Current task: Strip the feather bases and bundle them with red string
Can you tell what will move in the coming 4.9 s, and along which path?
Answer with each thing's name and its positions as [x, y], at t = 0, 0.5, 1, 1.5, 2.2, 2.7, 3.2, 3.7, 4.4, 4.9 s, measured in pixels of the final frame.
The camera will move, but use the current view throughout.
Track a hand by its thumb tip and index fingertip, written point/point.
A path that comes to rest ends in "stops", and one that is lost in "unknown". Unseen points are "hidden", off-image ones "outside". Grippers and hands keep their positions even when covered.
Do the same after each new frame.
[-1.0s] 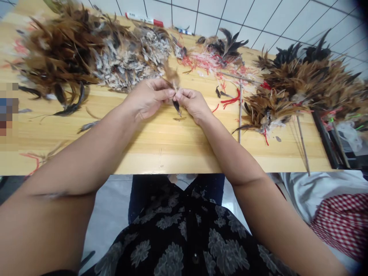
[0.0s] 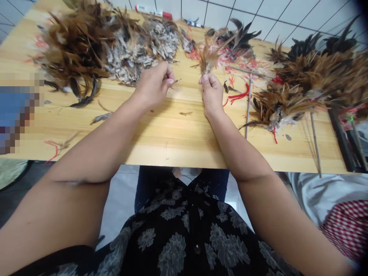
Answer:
small bundle of brown feathers: [207, 61] [205, 60] [201, 55] [199, 55] [199, 59] [187, 70] [189, 68] [199, 63] [191, 69] [182, 73]
single black feather: [174, 81] [183, 62] hidden hidden hidden [208, 80] stops
small grey-brown feather tuft: hidden hidden hidden [160, 33] [180, 83] [181, 82] [178, 82] [178, 86] [186, 92] [183, 93]
left hand: [181, 85]/[169, 82] [176, 47]/[179, 41] [168, 53]/[161, 54] [176, 34]/[160, 37] [175, 82]/[175, 87] [177, 82]/[180, 87] [170, 81]/[173, 86] [176, 87]/[175, 90] [181, 91]/[185, 95] [179, 91]/[179, 96]
right hand: [200, 66]/[194, 86] [197, 67]/[194, 81] [193, 65]/[193, 80] [191, 66]/[190, 80] [192, 68]/[191, 81] [184, 80]/[185, 89] [187, 79]/[189, 89] [194, 72]/[193, 84] [184, 78]/[186, 89] [180, 85]/[182, 96]

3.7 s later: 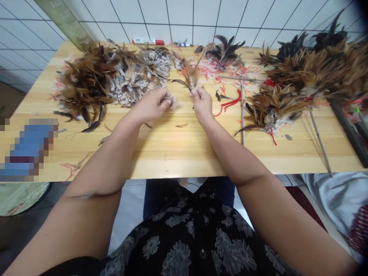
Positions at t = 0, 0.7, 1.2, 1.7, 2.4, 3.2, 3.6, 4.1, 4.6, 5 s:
small bundle of brown feathers: [190, 77] [183, 84] [175, 89] [178, 92] [181, 85] [181, 87] [179, 88] [179, 88] [178, 86] [165, 86]
small grey-brown feather tuft: [173, 101] [180, 105] [178, 106] hidden hidden hidden hidden hidden hidden hidden
left hand: [170, 102]/[170, 105] [175, 106]/[181, 108] [174, 105]/[175, 109] unknown
right hand: [186, 86]/[187, 97] [178, 93]/[181, 102] [175, 100]/[178, 108] [169, 104]/[180, 111] [169, 95]/[182, 105] [177, 97]/[182, 106] [177, 100]/[181, 108] [178, 103]/[180, 110] [176, 104]/[177, 110] [170, 101]/[174, 106]

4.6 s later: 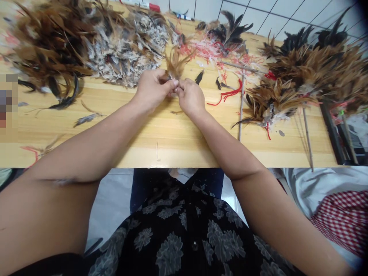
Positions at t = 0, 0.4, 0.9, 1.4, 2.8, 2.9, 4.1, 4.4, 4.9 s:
small bundle of brown feathers: [175, 66] [161, 62] [165, 65] [170, 63] [164, 62] [160, 61] [168, 68] [169, 68] [165, 66]
left hand: [180, 82]/[170, 84] [175, 71]/[164, 75] [176, 75]/[171, 77] [181, 77]/[167, 81] [179, 80]/[169, 82] [176, 73]/[165, 78] [180, 83]/[167, 78] [179, 87]/[170, 82] [178, 87]/[173, 82]
right hand: [171, 87]/[172, 94] [165, 83]/[169, 90] [168, 83]/[170, 90] [161, 76]/[171, 89] [153, 83]/[171, 94] [153, 82]/[170, 92] [157, 82]/[171, 93] [156, 85]/[173, 96] [162, 79]/[172, 92]

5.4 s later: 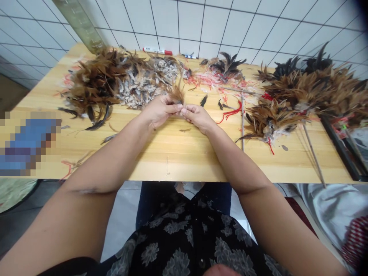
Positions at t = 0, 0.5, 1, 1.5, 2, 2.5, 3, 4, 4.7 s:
small bundle of brown feathers: [177, 95] [190, 88] [223, 77] [215, 78] [208, 80] [208, 79] [208, 79] [207, 79] [186, 88]
tuft of brown feathers with grey bases: hidden hidden hidden hidden hidden hidden [159, 99] [165, 93] [164, 91]
left hand: [188, 109]/[178, 106] [184, 101]/[177, 98] [179, 108]/[177, 107] [157, 99]/[157, 100] [156, 96]/[153, 93] [163, 91]/[154, 88] [156, 101]/[149, 98] [163, 99]/[155, 100] unknown
right hand: [169, 106]/[178, 115] [183, 97]/[191, 106] [206, 78]/[215, 95] unknown

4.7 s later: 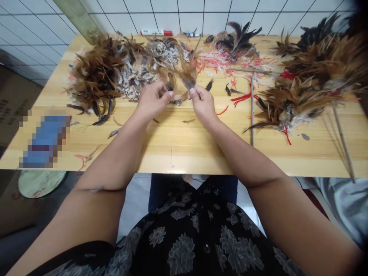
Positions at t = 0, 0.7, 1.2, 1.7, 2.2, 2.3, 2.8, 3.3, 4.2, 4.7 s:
small bundle of brown feathers: [189, 74] [188, 75] [188, 76] [191, 74] [184, 80] [191, 74] [187, 77] [191, 75] [185, 81] [181, 81]
tuft of brown feathers with grey bases: [164, 79] [162, 75] [167, 81] [171, 81] [174, 87] [175, 88] [175, 90] [178, 100] [177, 90] hidden
right hand: [183, 86]/[187, 99] [182, 84]/[191, 100] [182, 84]/[190, 100] [183, 82]/[190, 99] [177, 84]/[186, 101] [180, 80]/[188, 99] [180, 86]/[187, 101] [184, 84]/[188, 100] [177, 86]/[188, 102] [171, 91]/[184, 103]

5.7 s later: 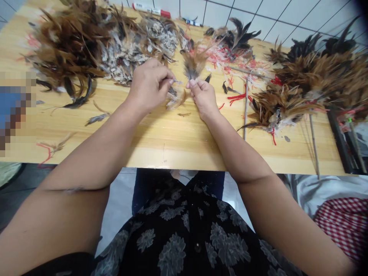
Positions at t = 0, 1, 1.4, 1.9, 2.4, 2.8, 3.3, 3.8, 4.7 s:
small bundle of brown feathers: [193, 64] [188, 64] [179, 71] [165, 65] [166, 65] [167, 63] [164, 61] [171, 67] [186, 64]
left hand: [180, 83]/[174, 86] [171, 76]/[169, 78] [186, 86]/[175, 87] [179, 75]/[170, 81] [180, 76]/[169, 80] [182, 79]/[169, 83] [180, 76]/[167, 77] [185, 83]/[173, 88] [177, 84]/[168, 81]
right hand: [182, 69]/[183, 89] [178, 76]/[181, 92] [163, 83]/[178, 98] [163, 82]/[174, 95] [161, 86]/[175, 93] [158, 84]/[175, 95] [162, 82]/[178, 89] [161, 83]/[180, 93] [173, 69]/[183, 90]

